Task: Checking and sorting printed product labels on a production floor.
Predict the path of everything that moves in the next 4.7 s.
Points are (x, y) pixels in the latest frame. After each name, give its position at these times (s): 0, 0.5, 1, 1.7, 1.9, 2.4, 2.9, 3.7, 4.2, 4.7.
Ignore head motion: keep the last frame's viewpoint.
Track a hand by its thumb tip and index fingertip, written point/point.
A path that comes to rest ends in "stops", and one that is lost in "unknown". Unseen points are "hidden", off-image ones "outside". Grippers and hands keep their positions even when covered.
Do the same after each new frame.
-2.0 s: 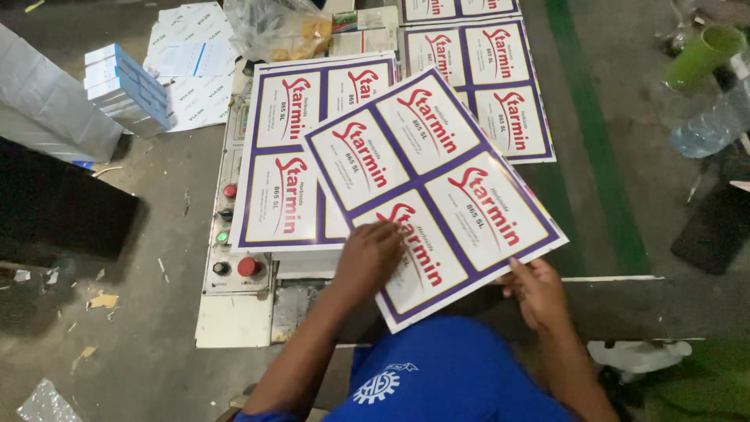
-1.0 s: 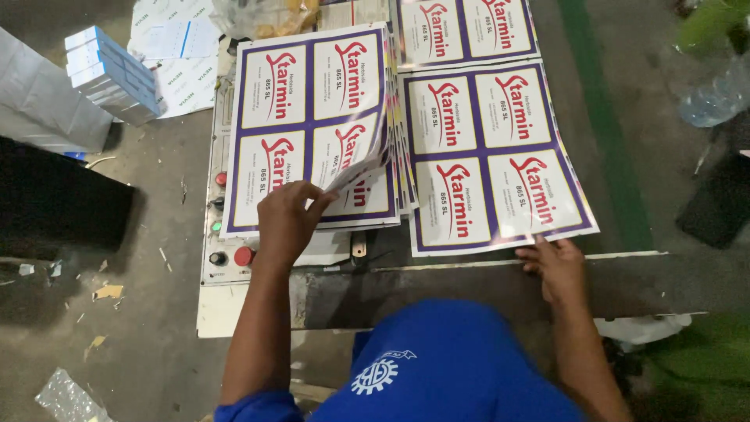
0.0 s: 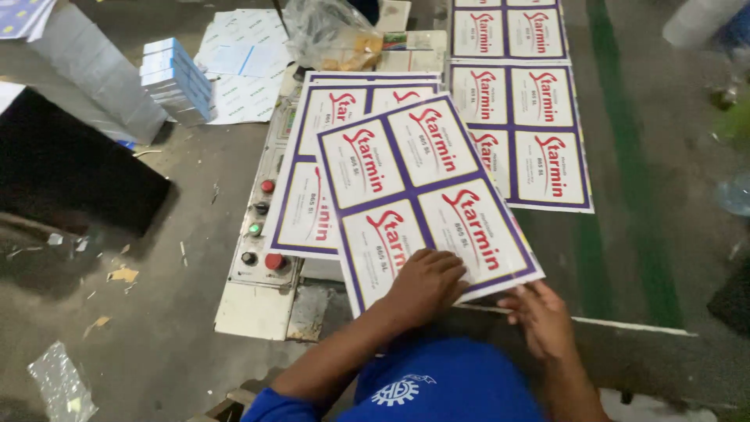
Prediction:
Starmin label sheet: (422, 202) (510, 222) (542, 226) (503, 32) stops
Starmin label sheet: (334, 158) (360, 166) (375, 162) (383, 159) (429, 198) (495, 212) (560, 241) (491, 33) stops
Starmin label sheet: hidden hidden hidden hidden (406, 139) (406, 139) (419, 157) (355, 169) (405, 220) (524, 231)
Starmin label sheet: hidden hidden hidden hidden hidden hidden hidden hidden (341, 168) (368, 167)
left hand: (463, 287)/(462, 273) (382, 272)/(378, 241) (370, 239)/(360, 239) (392, 250)/(395, 239) (458, 289)/(462, 274) (425, 270)/(423, 252) (385, 250)/(384, 246) (419, 248)/(418, 238) (468, 298)/(467, 282) (392, 260)/(395, 250)
right hand: (520, 290)/(513, 281) (606, 329)/(602, 316) (612, 347)/(609, 340) (549, 303)/(542, 292) (495, 300)/(488, 284) (548, 311)/(543, 304) (597, 351)/(593, 343) (554, 304)/(550, 292) (521, 284)/(519, 274) (602, 329)/(608, 309)

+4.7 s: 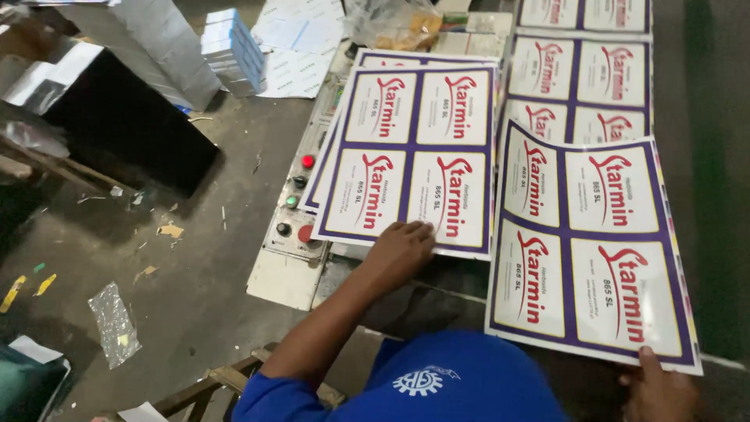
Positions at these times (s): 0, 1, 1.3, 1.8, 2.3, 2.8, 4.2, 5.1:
Starmin label sheet: (580, 240) (586, 202) (579, 171) (579, 171) (579, 171) (579, 171) (579, 171) hidden
Starmin label sheet: (410, 155) (399, 149) (460, 169) (517, 204) (591, 255) (604, 248) (577, 114) (596, 53)
Starmin label sheet: hidden hidden (354, 177) (354, 177) (413, 156) (458, 165) (436, 111) (571, 182)
left hand: (425, 253)/(429, 242) (390, 201)/(388, 196) (490, 285)/(487, 278) (492, 298)/(495, 283) (420, 261)/(420, 252) (412, 228)/(407, 227) (389, 214)/(389, 207) (490, 285)/(493, 267)
right hand: (643, 350)/(653, 330) (627, 321)/(621, 320) (566, 306)/(562, 293) (585, 309)/(582, 296) (664, 358)/(662, 343) (656, 369)/(656, 357) (614, 185)/(607, 183) (575, 298)/(571, 293)

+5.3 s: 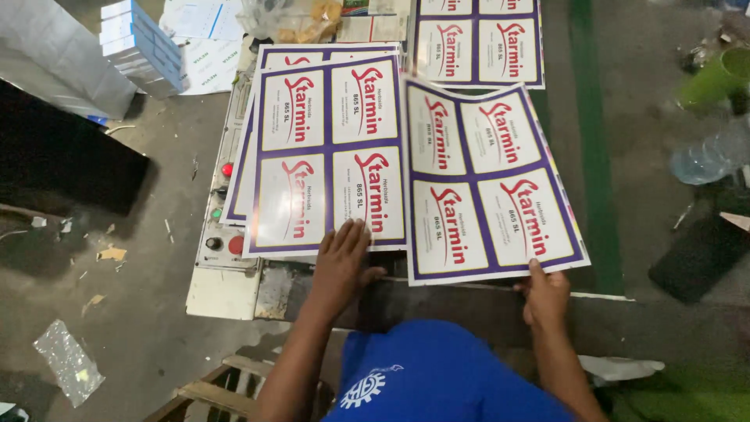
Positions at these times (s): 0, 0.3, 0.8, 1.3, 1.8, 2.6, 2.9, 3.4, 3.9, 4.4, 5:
Starmin label sheet: (484, 182) (501, 163) (492, 115) (476, 31) (476, 31) (476, 31) (476, 31) (476, 31) (476, 31) hidden hidden
Starmin label sheet: (330, 152) (338, 155) (331, 158) (351, 182) (469, 190) (495, 162) (484, 128) stops
Starmin label sheet: hidden hidden hidden (273, 134) (273, 134) (318, 142) (305, 132) (383, 205) (481, 223) (502, 210) (457, 145)
Starmin label sheet: hidden hidden hidden hidden hidden hidden hidden (290, 146) (316, 147) (327, 142) (304, 140)
left hand: (382, 265)/(370, 232) (359, 254)/(362, 239) (361, 243)/(359, 234) (408, 257)/(409, 245) (377, 245)/(369, 222) (337, 218)/(329, 219) (321, 195)/(317, 192) (449, 287)/(447, 274) (363, 250)/(362, 233) (346, 222)/(338, 222) (349, 238)/(343, 239)
right hand: (531, 260)/(530, 256) (534, 235)/(533, 230) (526, 177)/(526, 171) (454, 257)/(445, 241) (528, 271)/(524, 265) (528, 234)/(523, 228) (523, 258)/(521, 246) (480, 267)/(474, 259) (562, 305)/(564, 290) (547, 291)/(546, 285) (514, 259)/(510, 249)

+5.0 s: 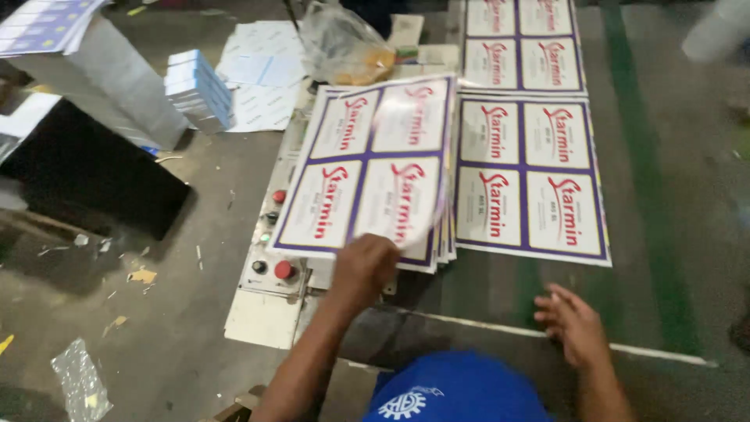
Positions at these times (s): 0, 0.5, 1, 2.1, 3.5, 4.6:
Starmin label sheet: (369, 162) (414, 215) (535, 236) (556, 116) stops
Starmin label sheet: hidden (335, 168) (377, 168) (391, 170) (546, 247) (555, 151)
Starmin label sheet: hidden hidden hidden hidden (405, 172) (455, 214)
left hand: (396, 255)/(391, 255) (491, 319)/(485, 303) (401, 269)/(396, 249) (406, 260)/(405, 257) (393, 240)/(384, 241) (467, 298)/(466, 281)
right hand: (555, 295)/(550, 286) (526, 303)/(519, 302) (618, 354)/(613, 348) (570, 306)/(565, 296) (607, 349)/(607, 341) (527, 307)/(518, 304)

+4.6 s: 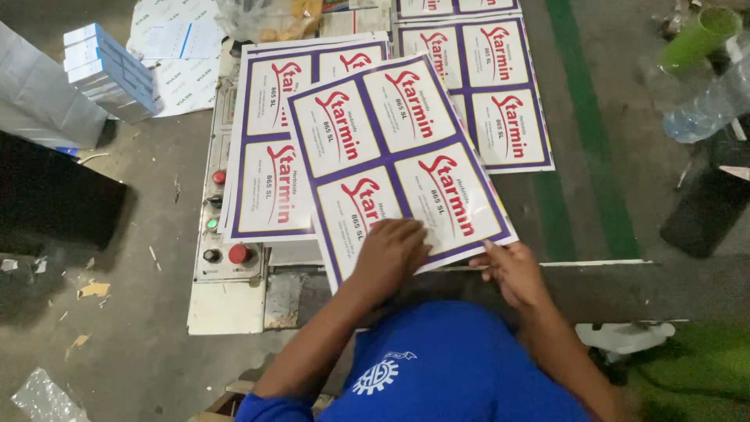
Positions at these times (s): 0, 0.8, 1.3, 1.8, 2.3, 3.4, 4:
Starmin label sheet: (394, 166) (497, 190) (484, 159) (486, 123) stops
Starmin label sheet: (287, 141) (317, 131) (313, 132) (351, 138) (415, 50) (511, 107) (482, 113)
left hand: (426, 250)/(422, 234) (339, 215)/(335, 214) (314, 190)/(310, 188) (428, 189)/(425, 173) (601, 273)/(627, 293) (653, 351)/(631, 392) (656, 358)/(676, 401)
right hand: (485, 246)/(477, 246) (574, 283)/(570, 276) (553, 242)/(547, 245) (433, 161)/(424, 167) (492, 24)/(489, 24) (585, 95)/(576, 100) (548, 164)/(540, 167)

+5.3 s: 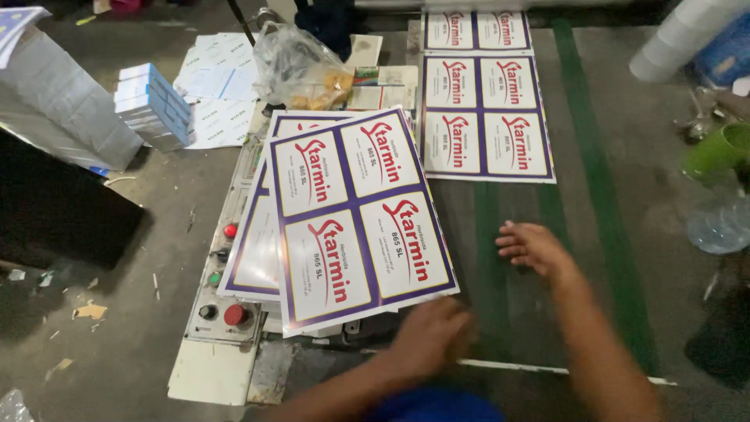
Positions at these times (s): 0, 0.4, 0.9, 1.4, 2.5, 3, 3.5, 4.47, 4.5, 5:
Starmin label sheet: (357, 211) (363, 217) (361, 257) (357, 271) (251, 205) (352, 175) (471, 185) (474, 76) stops
Starmin label sheet: hidden hidden hidden (414, 274) (475, 96) (466, 55) (466, 55) (466, 55) (466, 55) hidden
Starmin label sheet: (255, 234) (255, 234) (255, 234) (255, 234) (255, 234) (255, 234) (314, 192) (315, 166) (316, 163) (432, 201)
left hand: (471, 345)/(468, 325) (391, 317)/(384, 283) (416, 335)/(398, 333) (335, 284)/(329, 289) (168, 293)/(159, 290) (399, 263)/(394, 246) (412, 300)/(407, 287) (329, 258)/(327, 247) (338, 257)/(336, 248) (442, 315)/(441, 290)
right hand: (511, 223)/(503, 232) (457, 312)/(451, 311) (431, 320)/(421, 309) (465, 303)/(462, 304) (500, 146)/(498, 143) (439, 272)/(436, 269) (530, 259)/(534, 252) (493, 201)/(489, 197) (482, 213)/(477, 207) (486, 291)/(483, 281)

